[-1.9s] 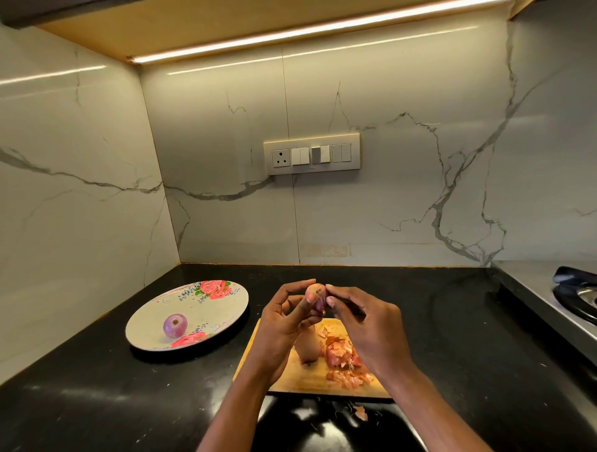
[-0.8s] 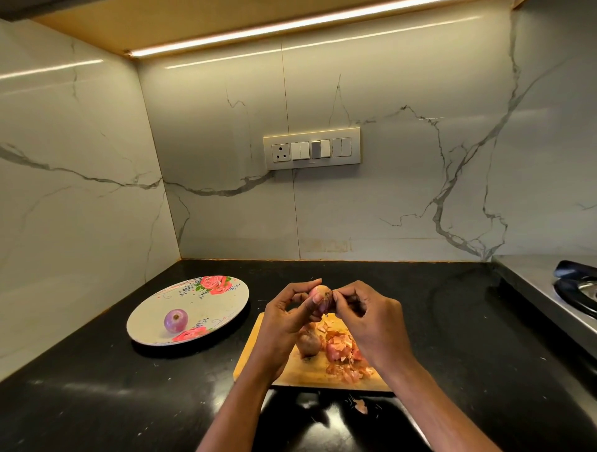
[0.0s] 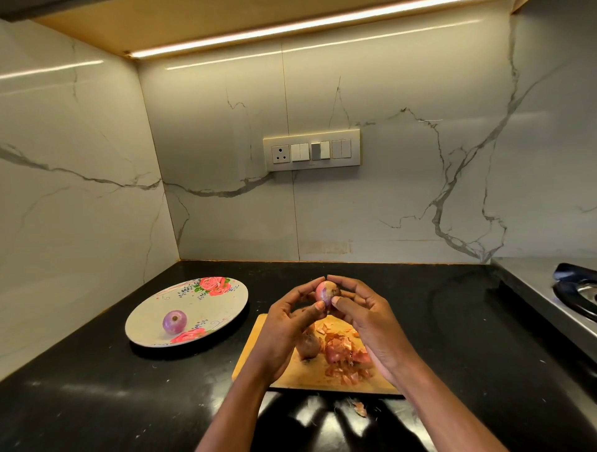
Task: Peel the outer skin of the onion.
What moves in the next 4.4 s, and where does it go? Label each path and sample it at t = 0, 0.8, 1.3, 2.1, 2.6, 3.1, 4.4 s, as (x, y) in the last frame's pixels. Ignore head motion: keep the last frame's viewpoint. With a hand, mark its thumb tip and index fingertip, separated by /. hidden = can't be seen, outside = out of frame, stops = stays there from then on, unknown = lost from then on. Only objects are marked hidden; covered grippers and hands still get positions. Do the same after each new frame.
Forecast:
small red onion: (326, 293) (325, 296) (320, 297) (321, 299) (321, 299) (319, 296) (331, 305)
right hand: (332, 297)/(327, 279) (340, 289)/(337, 291) (329, 300)/(326, 285) (328, 301)/(327, 291) (328, 301)/(326, 292) (327, 300)/(326, 288) (342, 291)/(339, 289)

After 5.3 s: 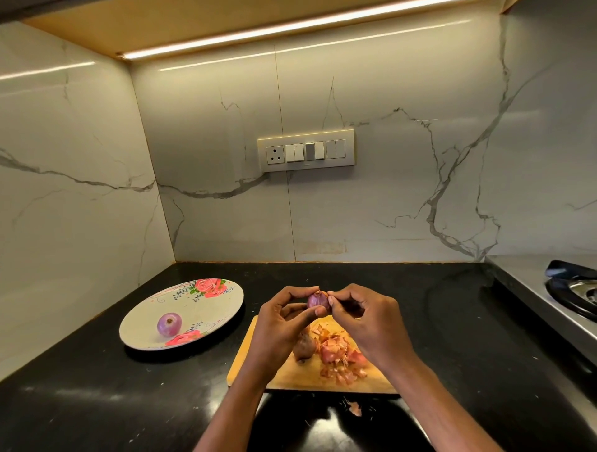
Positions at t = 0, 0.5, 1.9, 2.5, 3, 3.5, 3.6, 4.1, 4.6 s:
right hand: (329, 303)/(327, 297) (329, 298)/(327, 293) (332, 293)/(328, 287) (341, 303)/(332, 299) (335, 294)/(326, 291) (334, 300)/(329, 292) (335, 301)/(331, 293) (328, 305)/(330, 295) (326, 299)/(323, 292)

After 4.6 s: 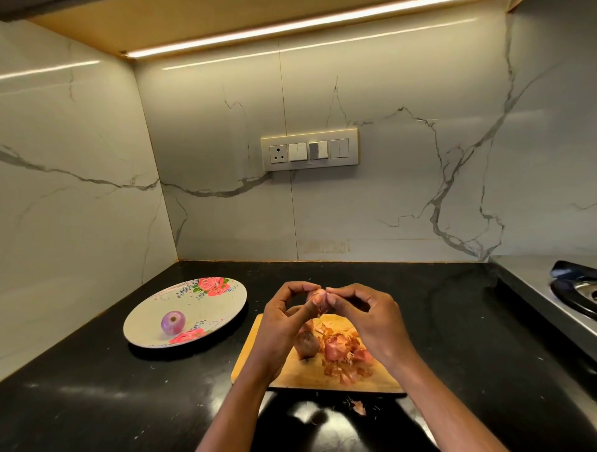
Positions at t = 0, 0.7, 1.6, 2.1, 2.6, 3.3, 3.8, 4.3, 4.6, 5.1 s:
left hand: (323, 301)/(317, 288) (323, 296)/(315, 283) (313, 293)/(321, 279) (323, 300)/(324, 280) (315, 298)/(322, 284) (314, 295)/(321, 282) (328, 305)/(323, 286) (317, 296)/(312, 282) (320, 299)/(310, 284) (325, 303)/(314, 288)
right hand: (330, 298)/(327, 291) (333, 306)/(328, 297) (324, 303)/(322, 287) (332, 303)/(328, 289) (328, 304)/(327, 292) (320, 310)/(324, 287) (332, 298)/(336, 291) (344, 299)/(339, 297) (329, 295)/(326, 287) (331, 299)/(326, 291)

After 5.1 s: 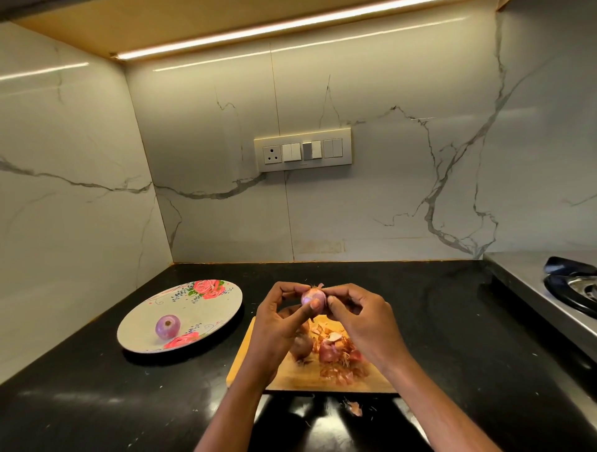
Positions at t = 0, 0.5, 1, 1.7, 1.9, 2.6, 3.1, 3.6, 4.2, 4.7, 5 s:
left hand: (320, 304)/(309, 289) (318, 303)/(310, 289) (314, 304)/(310, 288) (313, 302)/(314, 285) (308, 298)/(309, 284) (319, 303)/(315, 287) (320, 307)/(315, 282) (325, 310)/(310, 287) (323, 308)/(314, 289) (312, 301)/(314, 286) (306, 296)/(309, 282)
right hand: (326, 300)/(321, 292) (328, 299)/(328, 290) (343, 289)/(336, 289) (341, 296)/(338, 286) (327, 299)/(322, 288) (331, 298)/(329, 298) (331, 296)/(329, 295) (333, 293)/(329, 285) (328, 301)/(326, 293) (334, 299)/(332, 292) (342, 298)/(338, 297)

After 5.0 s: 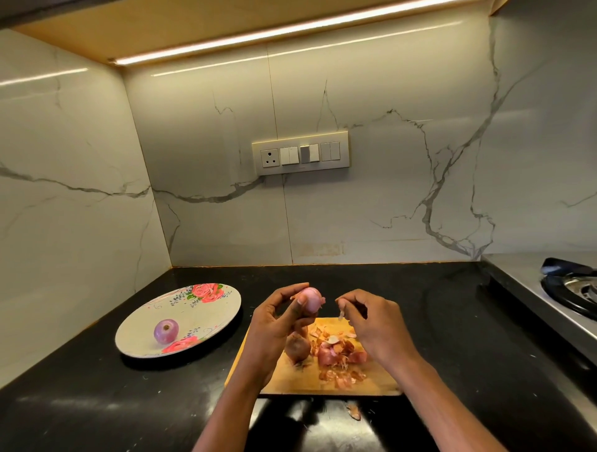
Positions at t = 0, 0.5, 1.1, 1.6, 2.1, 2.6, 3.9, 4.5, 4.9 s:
left hand: (305, 299)/(307, 285) (314, 307)/(311, 295) (307, 303)/(308, 290) (307, 303)/(307, 290) (294, 299)/(302, 286) (300, 299)/(305, 287) (311, 307)/(309, 289) (319, 302)/(304, 284) (311, 307)/(304, 283)
right hand: (340, 301)/(336, 300) (325, 302)/(320, 298) (331, 294)/(325, 292) (323, 303)/(322, 298) (337, 300)/(339, 300) (327, 302)/(325, 293) (334, 289)/(332, 289) (336, 291)/(329, 287) (339, 312)/(328, 304)

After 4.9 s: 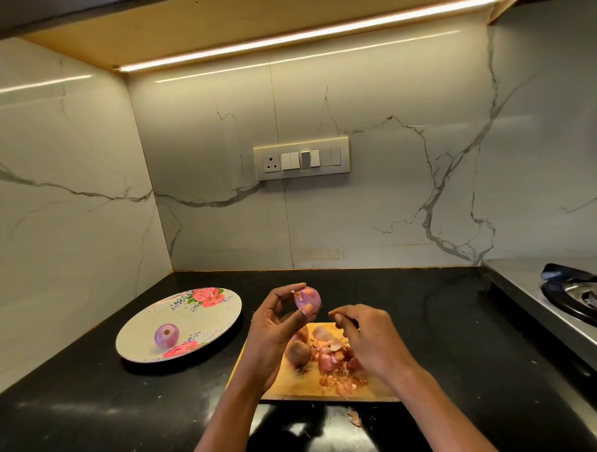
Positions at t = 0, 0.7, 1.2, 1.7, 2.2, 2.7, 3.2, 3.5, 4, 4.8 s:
small red onion: (308, 299) (315, 311) (319, 308) (311, 304) (306, 299) (307, 296) (311, 301) (314, 304) (300, 296) (313, 306)
left hand: (312, 312)/(304, 288) (323, 322)/(313, 298) (321, 320)/(315, 296) (314, 312)/(311, 292) (304, 309)/(303, 289) (303, 308)/(300, 284) (308, 310)/(310, 291) (306, 309)/(311, 292) (293, 300)/(298, 284) (320, 312)/(315, 294)
right hand: (340, 317)/(329, 309) (327, 309)/(323, 300) (334, 300)/(333, 300) (341, 295)/(334, 297) (352, 289)/(344, 288) (331, 310)/(324, 302) (317, 316)/(319, 294) (318, 316)/(322, 309) (324, 326)/(320, 315) (329, 306)/(327, 300)

